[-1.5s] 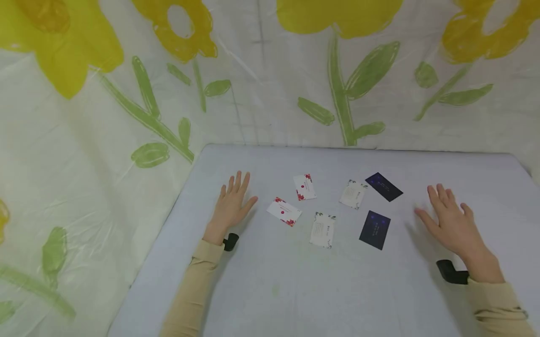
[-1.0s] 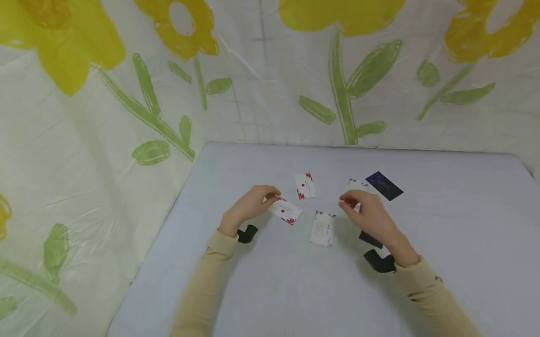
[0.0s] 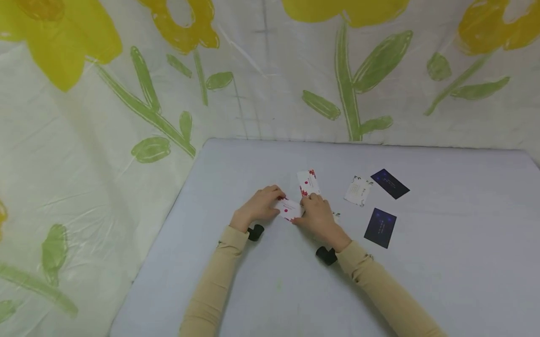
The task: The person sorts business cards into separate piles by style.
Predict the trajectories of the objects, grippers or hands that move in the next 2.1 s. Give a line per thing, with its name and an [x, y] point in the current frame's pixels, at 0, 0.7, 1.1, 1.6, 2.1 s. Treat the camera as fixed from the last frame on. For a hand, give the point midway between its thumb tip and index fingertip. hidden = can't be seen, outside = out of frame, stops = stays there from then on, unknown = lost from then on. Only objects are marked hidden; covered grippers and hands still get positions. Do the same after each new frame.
left hand: [278, 204] [282, 202] [282, 203] [282, 205] [298, 175]
right hand: [294, 216] [303, 205] [303, 207] [304, 209] [314, 189]

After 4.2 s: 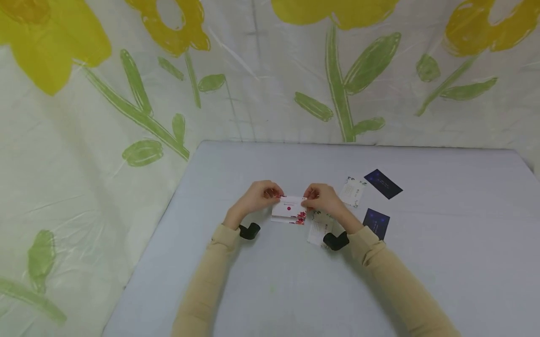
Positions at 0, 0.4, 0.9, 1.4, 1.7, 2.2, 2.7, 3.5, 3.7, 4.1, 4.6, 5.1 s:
white floral business card: [319, 229] [319, 229] [319, 229] [319, 229] [320, 228] [322, 228] [325, 229] [333, 220] [333, 216] [331, 217] [332, 217] [337, 218]
left hand: [278, 198] [276, 205] [276, 207] [282, 211] [307, 233] [316, 237] [311, 237] [315, 212] [317, 207] [315, 209] [315, 210] [329, 198]
right hand: [300, 201] [299, 207] [298, 210] [306, 205] [313, 217] [315, 222] [327, 223] [335, 210] [336, 207] [336, 209] [336, 211] [354, 183]

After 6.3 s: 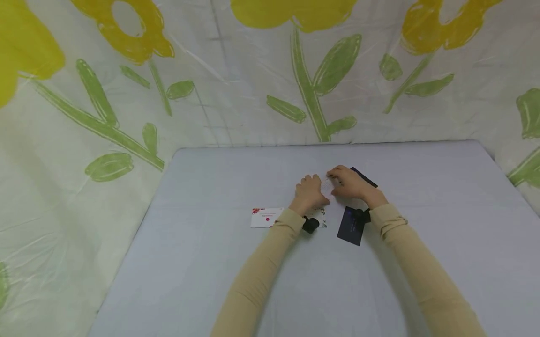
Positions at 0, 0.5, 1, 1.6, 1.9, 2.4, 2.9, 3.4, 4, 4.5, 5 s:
white floral business card: [327, 187] [321, 188] [307, 207] [302, 218] [301, 219] [297, 221] stops
dark blue business card: [351, 227] [351, 227] [351, 227] [351, 227] [351, 227] [351, 227] [353, 222] [355, 221] [354, 217] stops
left hand: [320, 193] [311, 183] [296, 198] [292, 210] [291, 211] [301, 208] [350, 227] [347, 229] [341, 211] [334, 205] [331, 207]
right hand: [326, 183] [330, 181] [319, 197] [316, 210] [316, 211] [321, 204] [348, 216] [350, 218] [361, 207] [362, 205] [359, 208]

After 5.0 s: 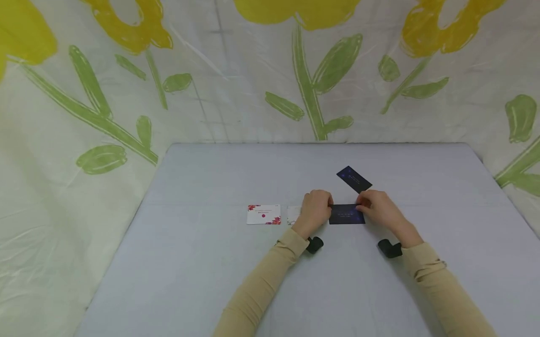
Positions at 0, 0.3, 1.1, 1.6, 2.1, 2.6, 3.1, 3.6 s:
dark blue business card: [354, 179] [354, 179] [356, 181] [357, 181] [353, 186] [347, 184] [349, 202] [346, 213]
left hand: [327, 205] [328, 207] [343, 173] [346, 175] [339, 183] [336, 178] [333, 195] [330, 207]
right hand: [354, 207] [355, 208] [365, 180] [362, 187] [358, 189] [359, 181] [361, 197] [358, 208]

